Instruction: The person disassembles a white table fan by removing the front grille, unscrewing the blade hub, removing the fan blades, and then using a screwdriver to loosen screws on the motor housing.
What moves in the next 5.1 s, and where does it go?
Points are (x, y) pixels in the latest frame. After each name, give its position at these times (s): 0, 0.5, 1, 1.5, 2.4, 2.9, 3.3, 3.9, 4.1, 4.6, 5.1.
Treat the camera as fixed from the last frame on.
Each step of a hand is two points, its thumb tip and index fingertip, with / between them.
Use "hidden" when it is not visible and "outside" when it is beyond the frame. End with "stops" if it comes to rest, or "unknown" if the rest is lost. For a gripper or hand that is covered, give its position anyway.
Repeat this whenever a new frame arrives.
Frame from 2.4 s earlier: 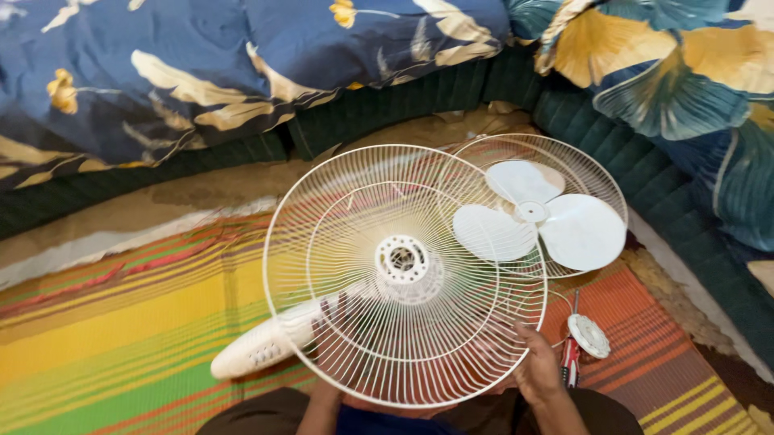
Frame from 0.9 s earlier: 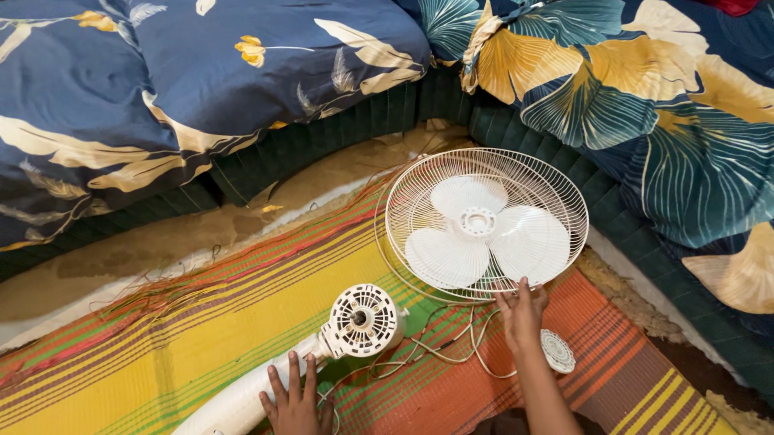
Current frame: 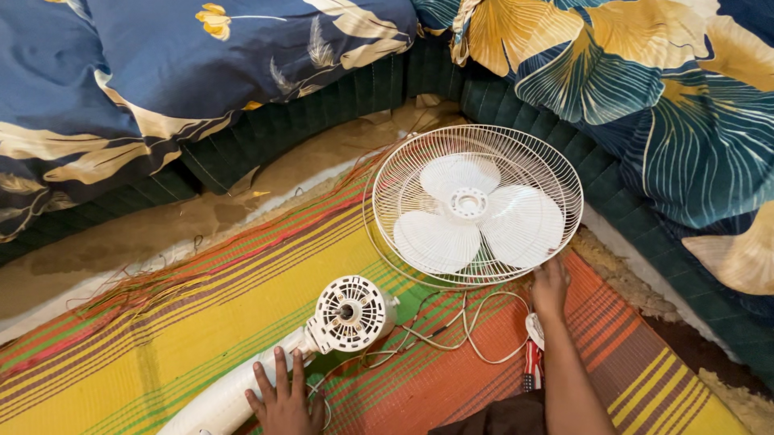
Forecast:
white wire fan grille: (476, 205) (461, 198) (456, 188) stops
white fan body with motor housing: (276, 365) (276, 365) (276, 365) (262, 372) (285, 397) (284, 401) (295, 395) stops
red, black and white screwdriver: (532, 360) (532, 360) (532, 360) (532, 360) (532, 360) (532, 360) (532, 360) (522, 335) (502, 343) (481, 389) (430, 411)
left hand: (320, 392)/(297, 351) (323, 390)/(298, 346) (323, 385)/(298, 342) (313, 382)/(278, 353) (334, 393)/(328, 361) (332, 386)/(322, 352) (334, 386)/(324, 349) (333, 381)/(321, 353) (337, 377)/(321, 352) (339, 380)/(322, 352) (340, 391)/(321, 354)
right hand: (537, 266)/(544, 249) (501, 278)/(519, 251) (403, 338)/(427, 284) (333, 320)/(331, 315) (375, 369)/(371, 366) (361, 350)/(361, 346) (432, 346)/(437, 327) (498, 379)/(501, 352) (484, 371)/(491, 336) (493, 367)/(513, 361) (481, 368)/(485, 369)

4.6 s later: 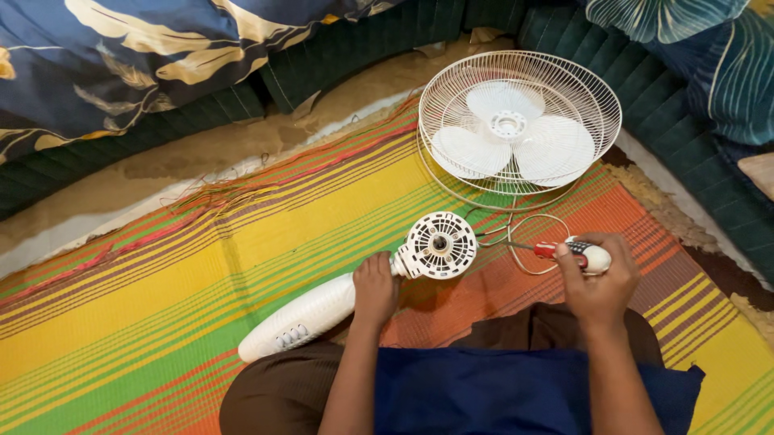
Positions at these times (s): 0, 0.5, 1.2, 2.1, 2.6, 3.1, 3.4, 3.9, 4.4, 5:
red, black and white screwdriver: (556, 253) (526, 242) (524, 244) (469, 210) (444, 206) (429, 196) (435, 208) (445, 199) (452, 200) (460, 194)
right hand: (563, 244)/(582, 240) (567, 219)/(569, 223) (579, 258)/(571, 247) (503, 218)/(501, 195) (449, 196)/(471, 187) (433, 204)/(432, 188) (461, 200)/(447, 182) (463, 187)/(457, 177) (476, 189)/(477, 163) (513, 177)/(494, 152)

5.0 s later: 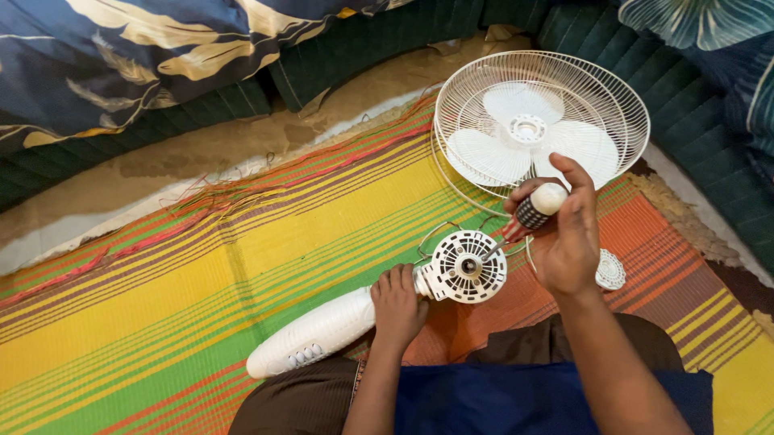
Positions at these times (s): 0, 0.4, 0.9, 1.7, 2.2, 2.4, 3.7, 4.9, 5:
red, black and white screwdriver: (522, 220) (529, 241) (529, 231) (522, 236) (539, 254) (532, 248) (547, 256) (530, 251) (529, 251)
right hand: (579, 202)/(550, 171) (544, 238)/(559, 201) (600, 200)/(548, 189) (563, 229)/(533, 204) (553, 250)/(564, 234) (556, 243)/(552, 230) (628, 261)/(577, 244) (566, 248)/(545, 235) (565, 247)/(545, 235)

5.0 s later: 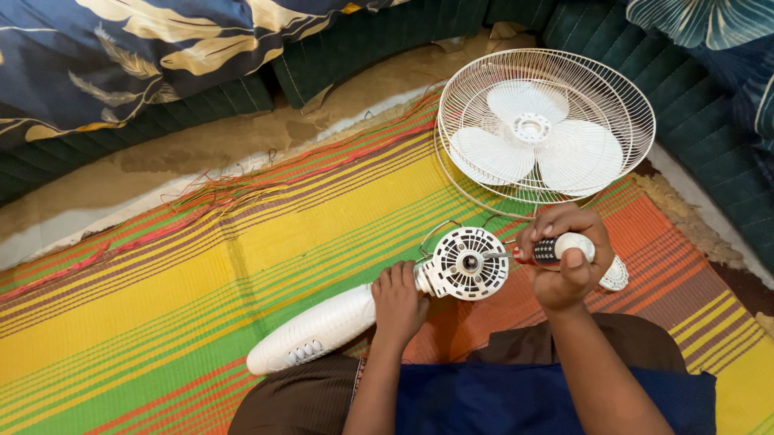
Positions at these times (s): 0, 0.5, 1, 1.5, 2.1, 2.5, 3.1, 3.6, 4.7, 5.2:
red, black and white screwdriver: (537, 251) (524, 245) (529, 238) (525, 248) (510, 228) (518, 238) (521, 232) (525, 229) (542, 239) (527, 268)
right hand: (574, 247)/(553, 235) (539, 251)/(544, 222) (584, 230)/(551, 198) (499, 255)/(554, 216) (559, 214)/(526, 196) (528, 243)/(537, 204) (537, 226)/(528, 204) (580, 214)/(554, 196) (551, 223)/(548, 207) (488, 256)/(494, 237)

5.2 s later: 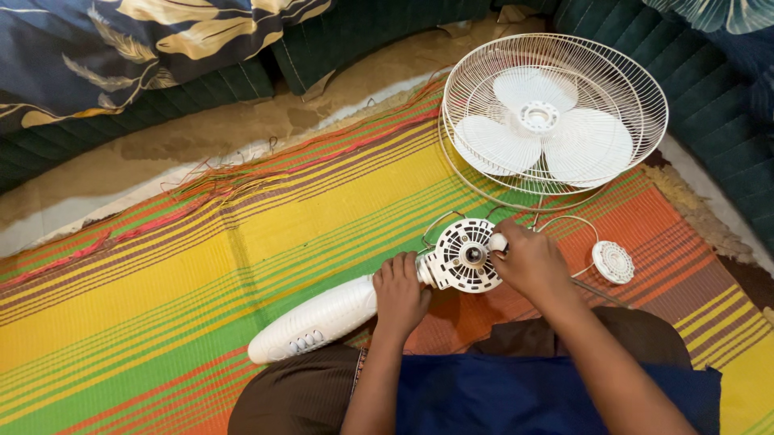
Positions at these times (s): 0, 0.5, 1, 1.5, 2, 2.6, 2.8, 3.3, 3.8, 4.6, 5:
red, black and white screwdriver: (532, 262) (540, 270) (538, 264) (557, 262) (542, 268) (538, 266) (539, 266) (570, 235) (573, 257) (551, 251) (547, 249)
right hand: (493, 250)/(500, 230) (484, 250)/(499, 233) (487, 246)/(500, 230) (505, 241)/(514, 226) (485, 248)/(501, 230) (482, 249)/(496, 231) (483, 251)/(497, 232) (546, 209)/(567, 204) (566, 242)/(590, 239) (543, 242)/(565, 238) (530, 238)/(555, 231)

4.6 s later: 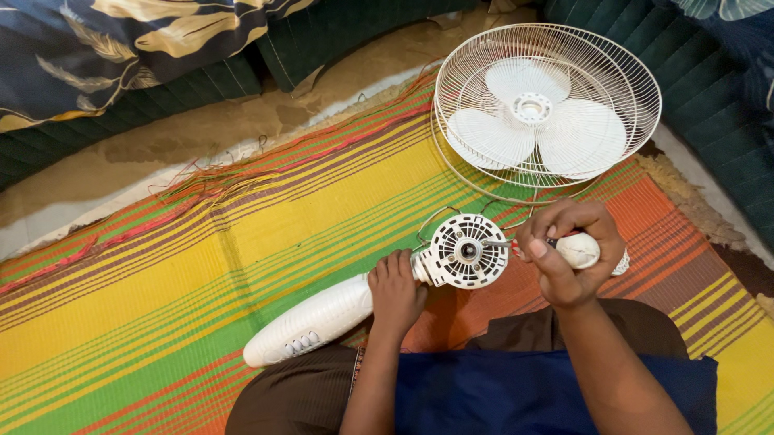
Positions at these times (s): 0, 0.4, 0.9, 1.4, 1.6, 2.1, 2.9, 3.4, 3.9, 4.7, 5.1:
red, black and white screwdriver: (544, 247) (540, 245) (508, 230) (522, 238) (519, 227) (529, 220) (658, 224) (626, 229) (625, 237) (634, 233) (616, 232)
left hand: (420, 288)/(407, 250) (421, 289)/(407, 250) (437, 292)/(408, 250) (442, 298)/(411, 248) (450, 290)/(410, 246) (455, 292)/(420, 242) (458, 291)/(428, 245) (445, 284)/(421, 246) stops
right hand: (537, 237)/(558, 234) (523, 234)/(548, 226) (529, 237)/(506, 194) (521, 260)/(547, 196) (516, 235)/(543, 199) (577, 212)/(553, 176) (743, 219)/(711, 181) (669, 208)/(671, 219) (685, 222)/(675, 223) (646, 214)/(660, 219) (608, 224)/(635, 219)

